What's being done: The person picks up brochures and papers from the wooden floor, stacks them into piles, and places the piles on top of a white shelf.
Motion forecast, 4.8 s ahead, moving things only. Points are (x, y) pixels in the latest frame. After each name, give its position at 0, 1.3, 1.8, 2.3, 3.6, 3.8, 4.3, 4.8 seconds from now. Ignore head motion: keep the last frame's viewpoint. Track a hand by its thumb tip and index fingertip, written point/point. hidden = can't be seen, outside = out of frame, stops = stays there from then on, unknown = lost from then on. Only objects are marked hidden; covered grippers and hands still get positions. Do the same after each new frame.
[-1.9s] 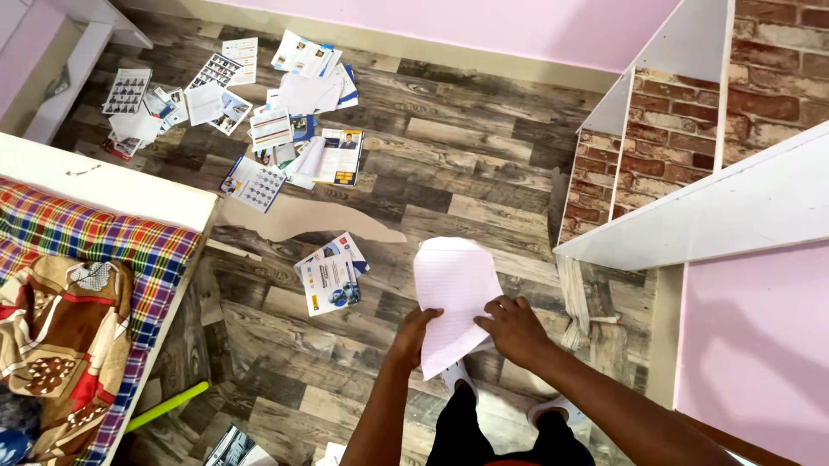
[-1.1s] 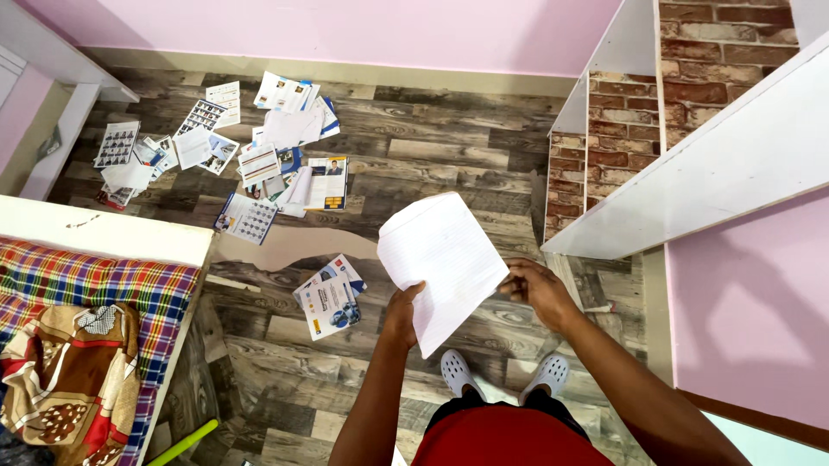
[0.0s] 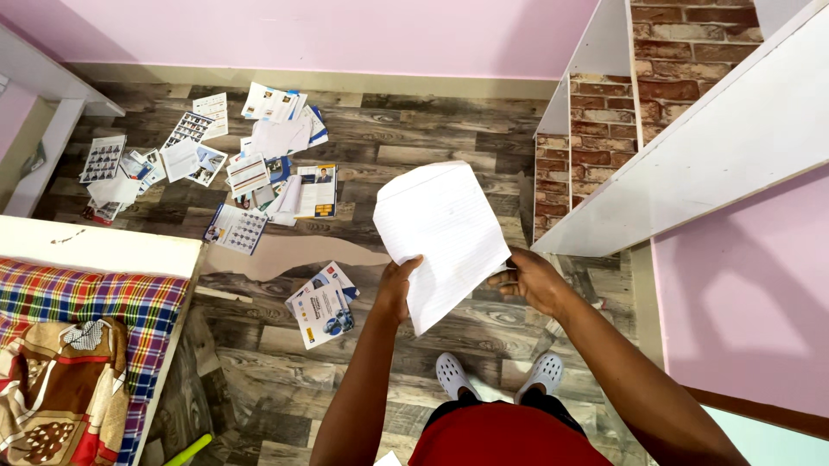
stack of white lined and printed papers: (442, 241) (438, 222) (464, 232) (479, 217) (472, 228) (466, 191) (447, 246) (455, 258)
left hand: (420, 258)/(417, 252) (414, 242)/(410, 238) (426, 244)/(428, 241) (412, 234)/(423, 234) (427, 246)/(416, 237) (450, 257)/(437, 234) (433, 251)/(428, 240) (441, 263)/(437, 245)
right hand: (506, 247)/(489, 256) (509, 274)/(507, 267) (500, 253)/(499, 251) (513, 246)/(509, 240) (499, 246)/(509, 229) (492, 259)/(484, 235) (474, 259)/(487, 222) (488, 246)/(499, 231)

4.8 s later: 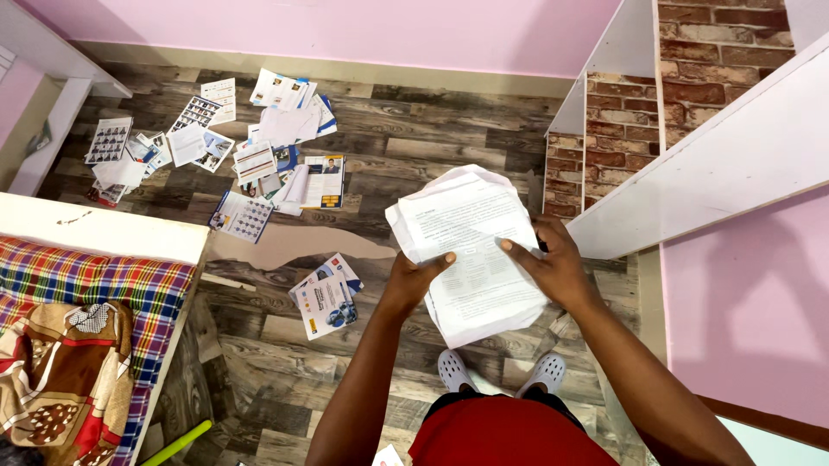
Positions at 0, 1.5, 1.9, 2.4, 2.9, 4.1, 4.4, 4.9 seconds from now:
stack of white lined and printed papers: (469, 255) (478, 263) (487, 271) (494, 238) (507, 166) (483, 57) (486, 43) (495, 8)
left hand: (454, 260)/(450, 241) (452, 249)/(453, 236) (468, 253)/(467, 244) (471, 210)/(468, 204) (470, 164)/(463, 159) (426, 65)/(424, 65) (438, 54)/(437, 54) outside
right hand: (504, 245)/(515, 230) (527, 218)/(527, 203) (502, 237)/(501, 199) (510, 197)/(514, 185) (538, 126)/(534, 125) (527, 6)/(532, 11) outside outside

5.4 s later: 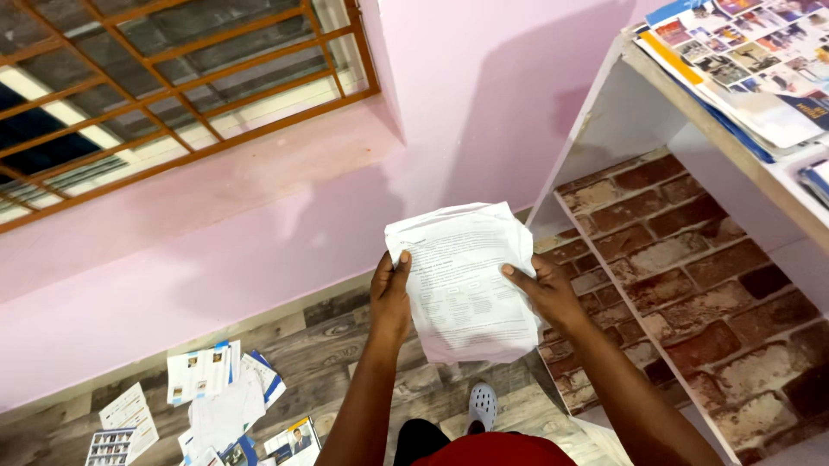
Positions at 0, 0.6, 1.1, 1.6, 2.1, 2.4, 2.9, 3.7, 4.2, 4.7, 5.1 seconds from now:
stack of white lined and printed papers: (464, 281) (531, 103) outside outside outside outside outside outside outside outside outside
left hand: (409, 255)/(417, 244) (489, 141)/(493, 137) outside outside outside outside outside outside outside outside outside
right hand: (505, 267)/(499, 256) (574, 97)/(595, 78) outside outside outside outside outside outside outside outside outside

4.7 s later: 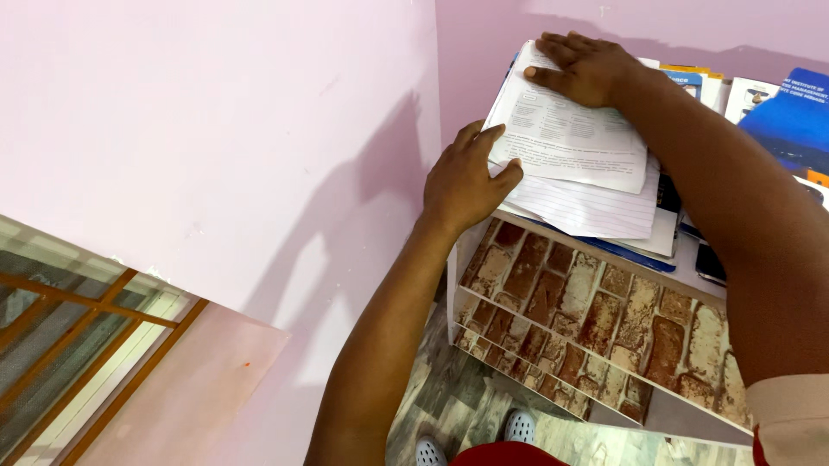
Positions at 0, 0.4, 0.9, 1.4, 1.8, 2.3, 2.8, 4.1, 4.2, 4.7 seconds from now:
stack of white lined and printed papers: (570, 138) (570, 143) (587, 131) (605, 117) (604, 111) (610, 130) (616, 135) (629, 134) (632, 139) (648, 123)
left hand: (518, 166)/(496, 128) (515, 167)/(495, 131) (527, 162)/(504, 123) (574, 146)/(571, 105) (632, 104)/(640, 72) (656, 82)/(635, 35) (660, 79)/(630, 34) (602, 178)/(561, 99) (605, 176)/(563, 99) (629, 161)/(574, 89)
right hand: (531, 78)/(543, 40) (531, 81)/(547, 35) (588, 183)/(591, 124) (629, 192)/(633, 127) (628, 187)/(636, 121) (630, 201)/(645, 139) (640, 170)/(651, 132) (646, 101)/(686, 58) (643, 110)/(684, 66) (679, 199)/(712, 136)

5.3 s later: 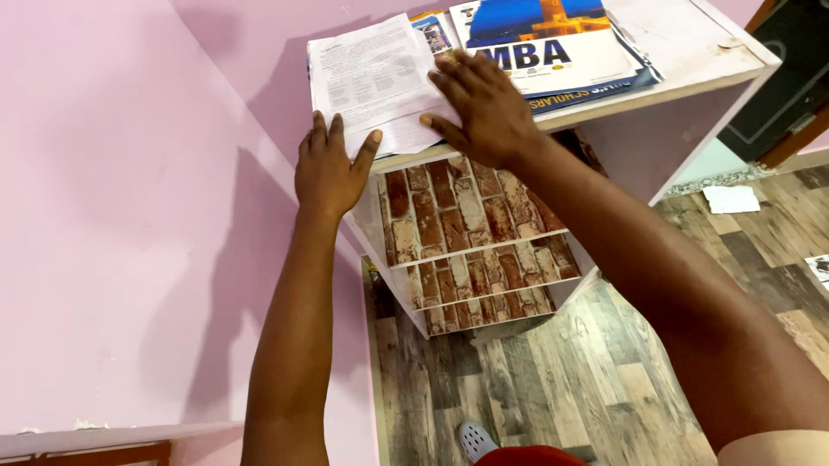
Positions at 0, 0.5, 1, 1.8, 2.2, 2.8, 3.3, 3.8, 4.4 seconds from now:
stack of white lined and printed papers: (377, 84) (399, 65) hidden hidden hidden hidden hidden hidden hidden
left hand: (379, 138)/(334, 117) (293, 165)/(261, 148) outside outside outside outside outside outside outside
right hand: (424, 133)/(432, 79) outside outside outside outside outside outside outside outside

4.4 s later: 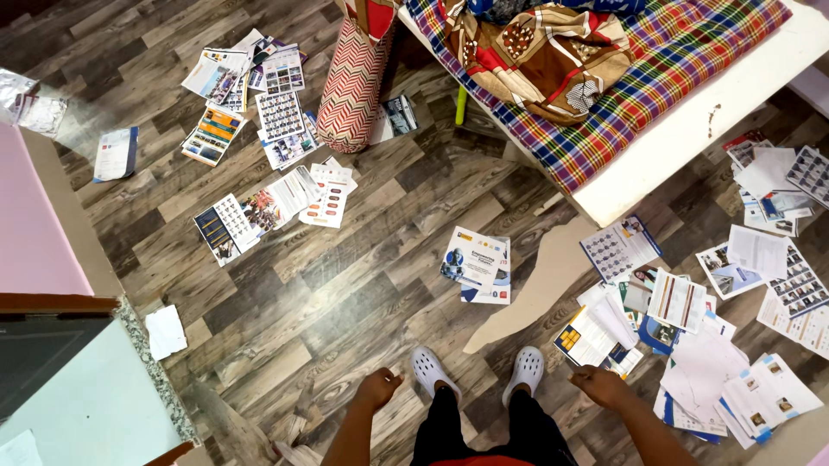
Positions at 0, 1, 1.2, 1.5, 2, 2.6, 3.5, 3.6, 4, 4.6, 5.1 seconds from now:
bunch of white and blue GNIOT brochures: (477, 265) (477, 265) (460, 263) (458, 263) (452, 262) (455, 267) (436, 273) (434, 276) (444, 296) (455, 307) (448, 307)
left hand: (406, 373)/(393, 376) (421, 270)/(412, 265) (427, 264)/(415, 251) (429, 269)/(414, 255) (433, 267)/(418, 257) (439, 273)/(422, 268) (415, 276)/(414, 280) (412, 276)/(414, 276) (420, 294)/(417, 291) (424, 311)/(421, 305) (395, 309)/(399, 308)
right hand: (563, 376)/(570, 373) (482, 275)/(493, 273) (480, 274)/(491, 273) (474, 269)/(483, 271) (463, 264)/(483, 263) (465, 268)/(476, 277) (454, 272)/(452, 271) (452, 274)/(450, 274) (467, 286)/(468, 283) (499, 305)/(496, 302) (482, 328)/(482, 314)

